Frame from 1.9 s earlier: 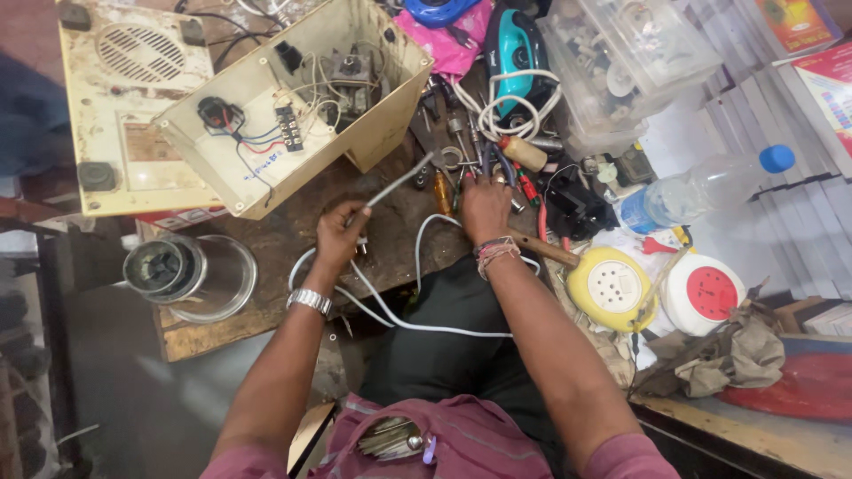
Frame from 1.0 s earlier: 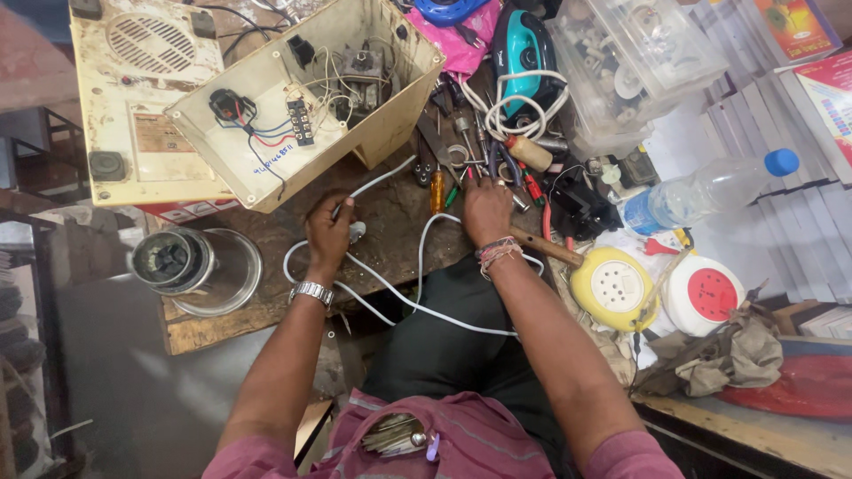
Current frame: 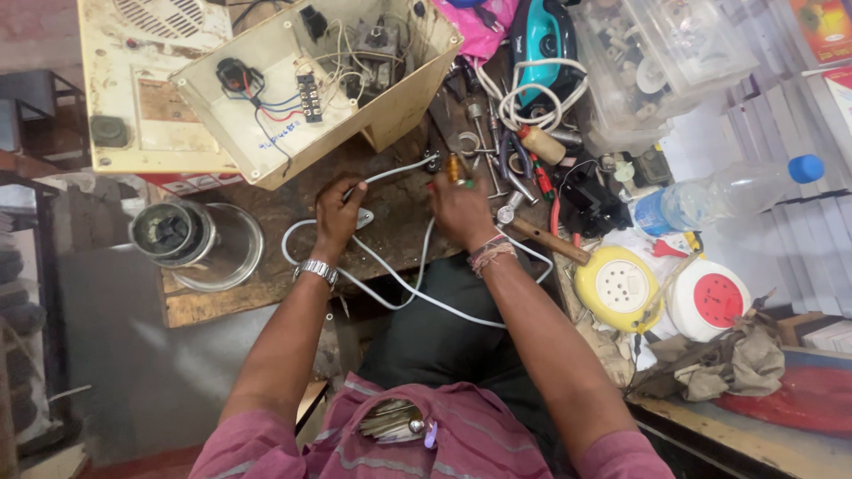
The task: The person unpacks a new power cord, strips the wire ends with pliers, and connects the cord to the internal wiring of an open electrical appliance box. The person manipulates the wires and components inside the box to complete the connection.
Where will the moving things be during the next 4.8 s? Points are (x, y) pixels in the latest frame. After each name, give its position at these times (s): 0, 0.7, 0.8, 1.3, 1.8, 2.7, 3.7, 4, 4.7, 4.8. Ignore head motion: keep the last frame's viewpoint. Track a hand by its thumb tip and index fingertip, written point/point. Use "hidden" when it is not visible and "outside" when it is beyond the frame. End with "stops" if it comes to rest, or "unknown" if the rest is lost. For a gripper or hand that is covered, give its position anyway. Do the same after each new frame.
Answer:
white power cord: (421, 273) (422, 266) (422, 262) (423, 256) (420, 247) (420, 251) (422, 254) (424, 256) stops
small pink cutter: (437, 186) (442, 195) (439, 188) (410, 175) (413, 174) (403, 163) (403, 171) (439, 145) (410, 176) (411, 177)
left hand: (364, 185)/(363, 184) (388, 162)/(383, 165) (392, 158)/(385, 158) (385, 164)/(379, 155) (383, 169)/(375, 161) (387, 159)/(386, 152) (386, 170)/(382, 161) (387, 169)/(382, 159) (365, 168)/(357, 158) (363, 167)/(358, 160)
right hand: (431, 192)/(440, 189) (442, 198)/(451, 197) (440, 190)/(449, 191) (415, 178)/(415, 176) (415, 177)/(414, 174) (406, 170)/(403, 157) (413, 178)/(405, 162) (444, 152)/(440, 144) (416, 184)/(412, 169) (418, 182)/(413, 168)

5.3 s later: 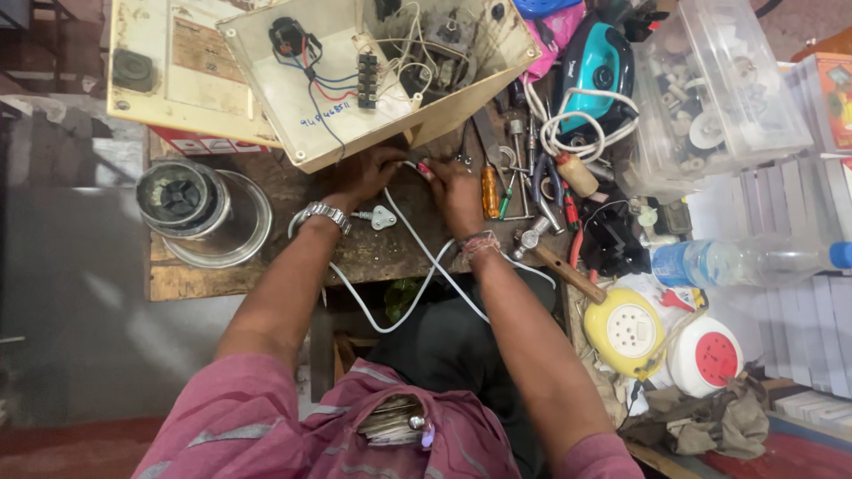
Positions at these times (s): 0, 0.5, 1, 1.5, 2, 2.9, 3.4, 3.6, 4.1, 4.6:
small pink cutter: (425, 170) (423, 166) (431, 175) (430, 173) (429, 175) (427, 175) (429, 175) (432, 178) (436, 180) (441, 185)
left hand: (398, 166)/(402, 156) (400, 165)/(402, 155) (408, 174)/(413, 166) (409, 174)/(409, 166) stops
right hand: (431, 177)/(427, 161) (428, 172)/(424, 157) (437, 183)/(433, 167) (434, 183)/(429, 170) (435, 185)/(432, 170) (436, 185)/(427, 174) (437, 185)/(428, 176) (440, 190)/(431, 179) (445, 194)/(436, 183) (447, 194)/(439, 184)

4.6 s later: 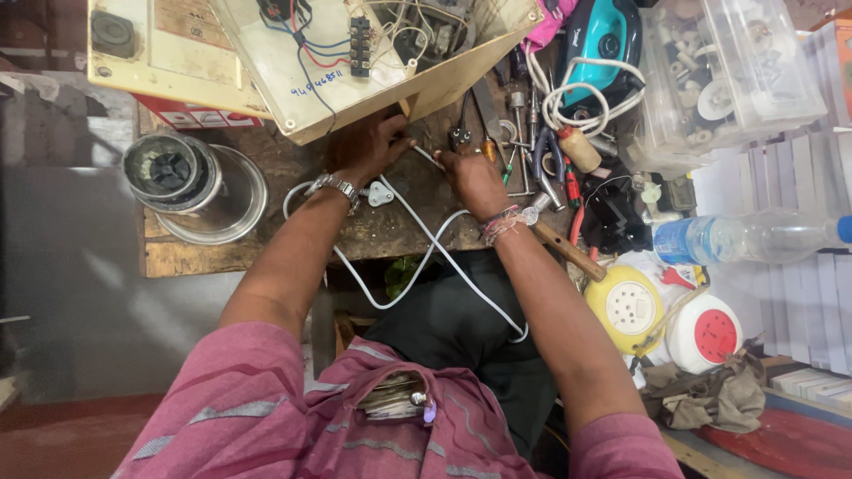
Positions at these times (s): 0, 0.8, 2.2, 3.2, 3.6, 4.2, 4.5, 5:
small pink cutter: (438, 156) (447, 163) (457, 178) (463, 184) (469, 189) (475, 193) stops
left hand: (411, 146)/(402, 131) (413, 147)/(402, 135) (441, 163)/(417, 122) stops
right hand: (444, 165)/(436, 155) (455, 175)/(444, 161) (463, 180)/(453, 168) (464, 188)/(458, 173) (469, 191)/(463, 178) (475, 194)/(470, 183) stops

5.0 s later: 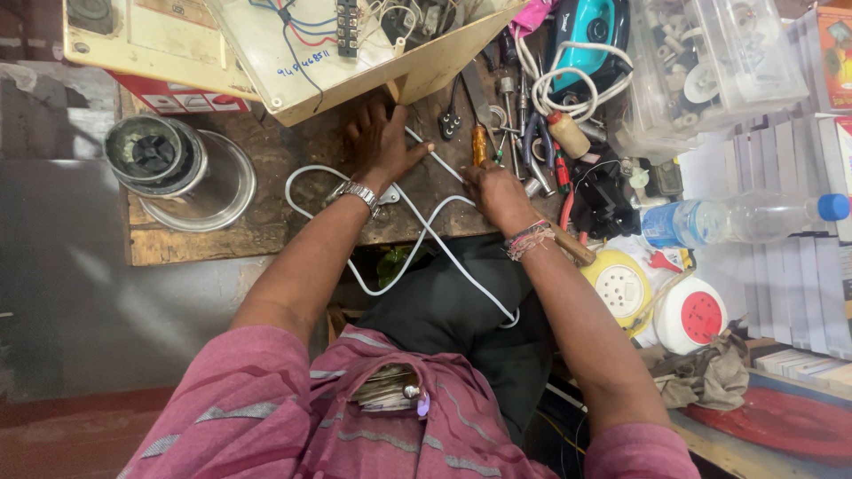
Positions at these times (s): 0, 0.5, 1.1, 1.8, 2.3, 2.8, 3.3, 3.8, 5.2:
white power cord: (426, 226) (426, 227) (424, 232) (423, 227) (440, 215) (441, 228) (438, 238) (438, 238) (454, 222)
small pink cutter: (466, 181) (467, 184) (478, 200) (572, 171) stops
left hand: (430, 150)/(405, 112) (429, 152)/(404, 110) (430, 153)/(404, 111) (397, 145)/(399, 135) (404, 152)/(399, 143) (436, 186)/(432, 177) (481, 134)/(479, 120) (472, 120)/(476, 125) (475, 166)/(459, 156)
right hand: (465, 184)/(462, 172) (468, 188)/(465, 178) (480, 203)/(477, 189) (483, 197)/(482, 177) (461, 177)/(466, 154) (481, 134)/(489, 114) (468, 146)/(462, 136) (481, 142)/(460, 140) (471, 154)/(468, 144)

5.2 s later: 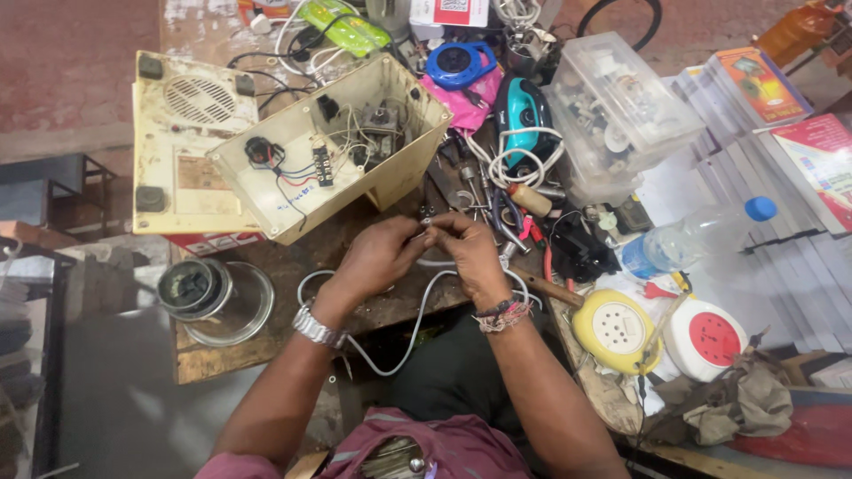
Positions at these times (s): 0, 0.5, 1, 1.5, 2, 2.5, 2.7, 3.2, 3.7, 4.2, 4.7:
white power cord: (429, 286) (422, 303) (436, 255) (422, 303) (428, 280) (431, 279) (432, 285) stops
left hand: (430, 240)/(419, 235) (438, 252)/(427, 261) (439, 272)/(424, 281) (397, 222)/(419, 234) (428, 236)/(432, 258) (337, 231)/(334, 230) (403, 276)/(379, 244) (386, 248)/(394, 262) (381, 246)/(390, 258) (378, 244)/(390, 257) (391, 232)/(404, 248)
right hand: (432, 231)/(429, 225) (457, 204)/(450, 206) (486, 180)/(485, 182) (458, 200)/(448, 201) (470, 182)/(467, 183) (453, 204)/(449, 206) (428, 222)/(426, 220) (470, 220)/(472, 206) (548, 271)/(569, 273) (554, 273)/(570, 268) (541, 320)/(539, 304)

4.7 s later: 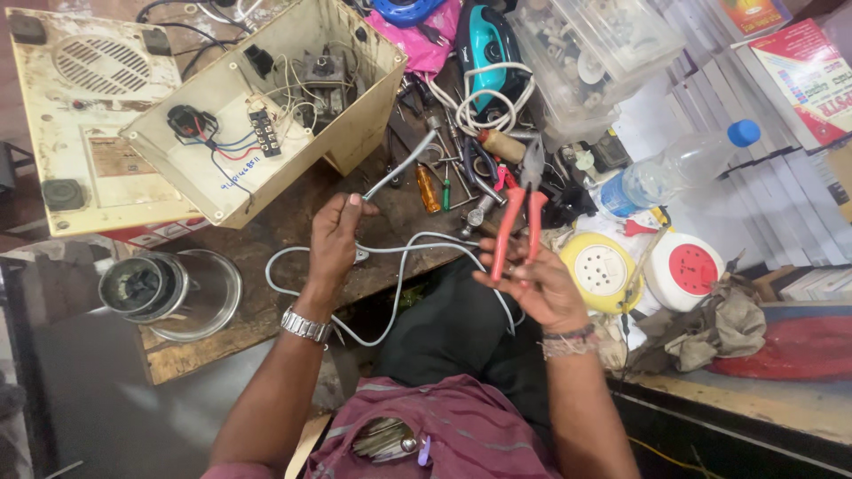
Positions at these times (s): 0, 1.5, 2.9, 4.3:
white power cord: (406, 249) (404, 254) (421, 240) (410, 251)
red-handled pliers: (520, 213) (410, 230) (480, 185) (480, 185)
cream vented cover panel: (98, 125) (98, 125) (98, 125) (142, 93)
left hand: (356, 197)/(373, 212) (373, 196)/(367, 210) (332, 251)/(312, 255) (334, 163)/(321, 166)
right hand: (517, 269)/(514, 254) (417, 261)/(421, 245) (445, 215)/(443, 203) (379, 193)/(377, 198)

